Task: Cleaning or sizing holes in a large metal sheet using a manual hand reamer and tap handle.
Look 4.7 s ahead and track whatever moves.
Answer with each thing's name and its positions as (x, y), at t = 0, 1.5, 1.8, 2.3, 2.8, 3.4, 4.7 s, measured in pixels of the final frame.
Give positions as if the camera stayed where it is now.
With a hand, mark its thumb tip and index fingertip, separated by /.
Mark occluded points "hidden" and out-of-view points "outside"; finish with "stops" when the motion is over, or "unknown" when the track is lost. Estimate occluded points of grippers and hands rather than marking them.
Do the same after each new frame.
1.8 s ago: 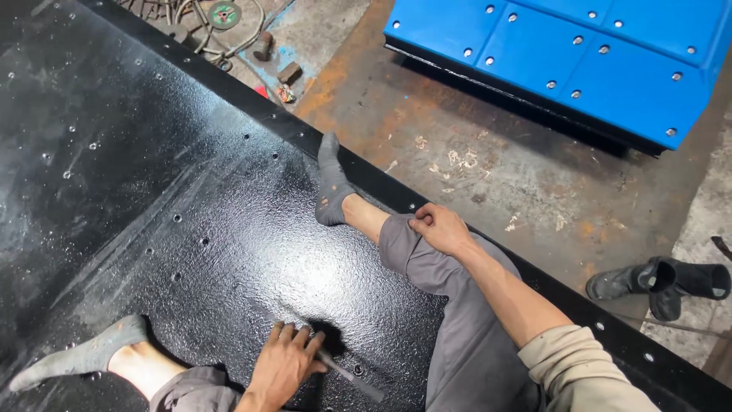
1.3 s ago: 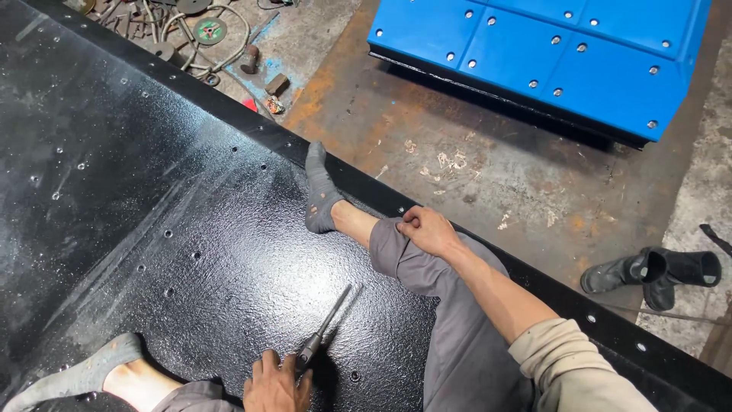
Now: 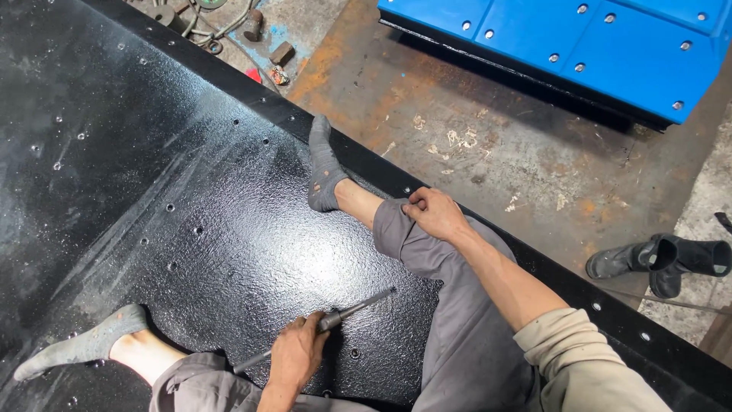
metal tap wrench with reamer bit: (318, 327) (272, 372) (263, 391) (263, 387) (259, 374) (263, 388) (258, 368)
left hand: (326, 332)/(321, 311) (277, 373)/(268, 372) (281, 384)/(273, 377) (261, 384)/(250, 396) (264, 372)/(253, 372) (277, 371)/(276, 360) (258, 358)/(243, 352)
right hand: (404, 210)/(413, 202) (376, 264)/(370, 251) (277, 385)/(270, 363) (287, 379)/(296, 377) (294, 369)/(293, 361) (286, 364)/(291, 351) (302, 411)/(311, 405)

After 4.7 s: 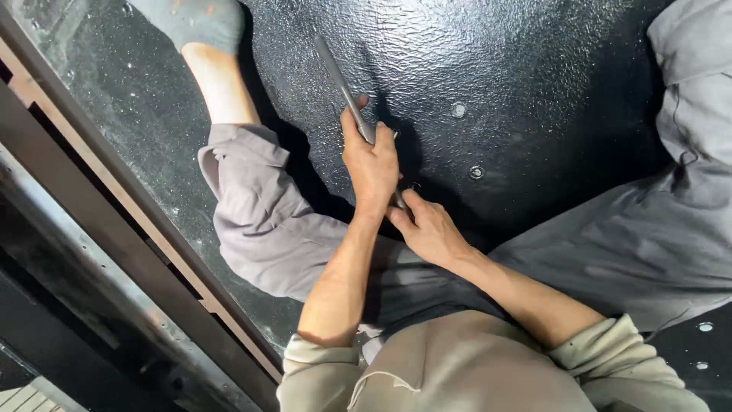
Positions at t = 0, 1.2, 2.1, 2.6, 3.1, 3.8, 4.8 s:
metal tap wrench with reamer bit: (368, 133) (373, 146) (376, 152) (372, 146) (393, 129) (375, 157) (392, 134)
left hand: (377, 126)/(359, 102) (372, 124)/(355, 128) (418, 177)/(415, 132) (375, 124)/(348, 115) (395, 127)/(388, 111) (362, 180)/(311, 165) (398, 146)/(404, 122)
right hand: (396, 207)/(406, 204) (412, 153)/(442, 152) (422, 147)/(448, 142) (415, 184)/(431, 194) (419, 121)/(420, 80) (414, 167)/(441, 161) (413, 117)/(409, 81)

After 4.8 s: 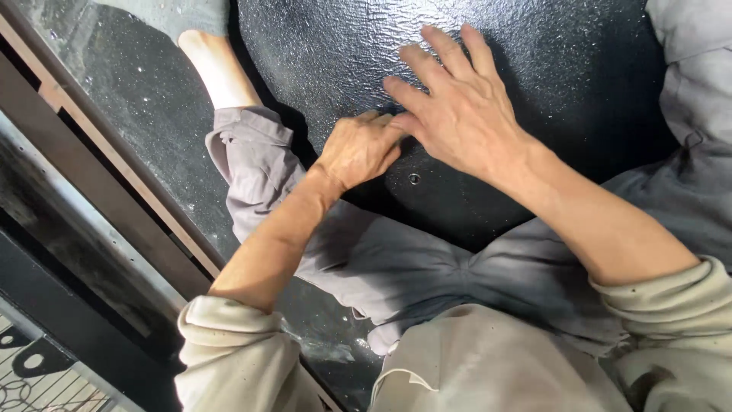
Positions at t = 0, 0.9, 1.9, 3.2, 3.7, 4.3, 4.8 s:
metal tap wrench with reamer bit: (383, 129) (370, 154) (372, 155) (371, 148) (372, 143) (364, 140) (372, 165)
left hand: (394, 140)/(398, 116) (474, 216)/(455, 194) (517, 123)/(492, 102) (362, 213)/(342, 196) (426, 24)/(412, 28) (321, 175)/(320, 170) (517, 212)/(479, 202)
right hand: (399, 112)/(391, 76) (419, 296)/(408, 268) outside unknown

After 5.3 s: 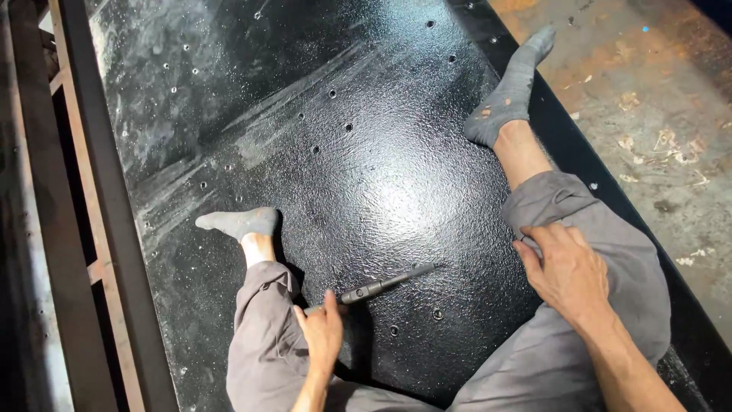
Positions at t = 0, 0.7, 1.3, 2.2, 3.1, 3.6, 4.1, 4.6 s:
left hand: (335, 297)/(339, 301) (377, 212)/(356, 214) (435, 245)/(433, 248) (378, 229)/(371, 225) (412, 297)/(402, 277) (390, 307)/(390, 305) (363, 294)/(344, 278) (370, 282)/(365, 283)
right hand: (517, 244)/(525, 230) (516, 238)/(525, 225) (514, 241)/(524, 228) (512, 242)/(521, 230) (502, 240)/(511, 228) (499, 235)/(508, 224) (500, 231)/(511, 222) (502, 236)/(507, 229)

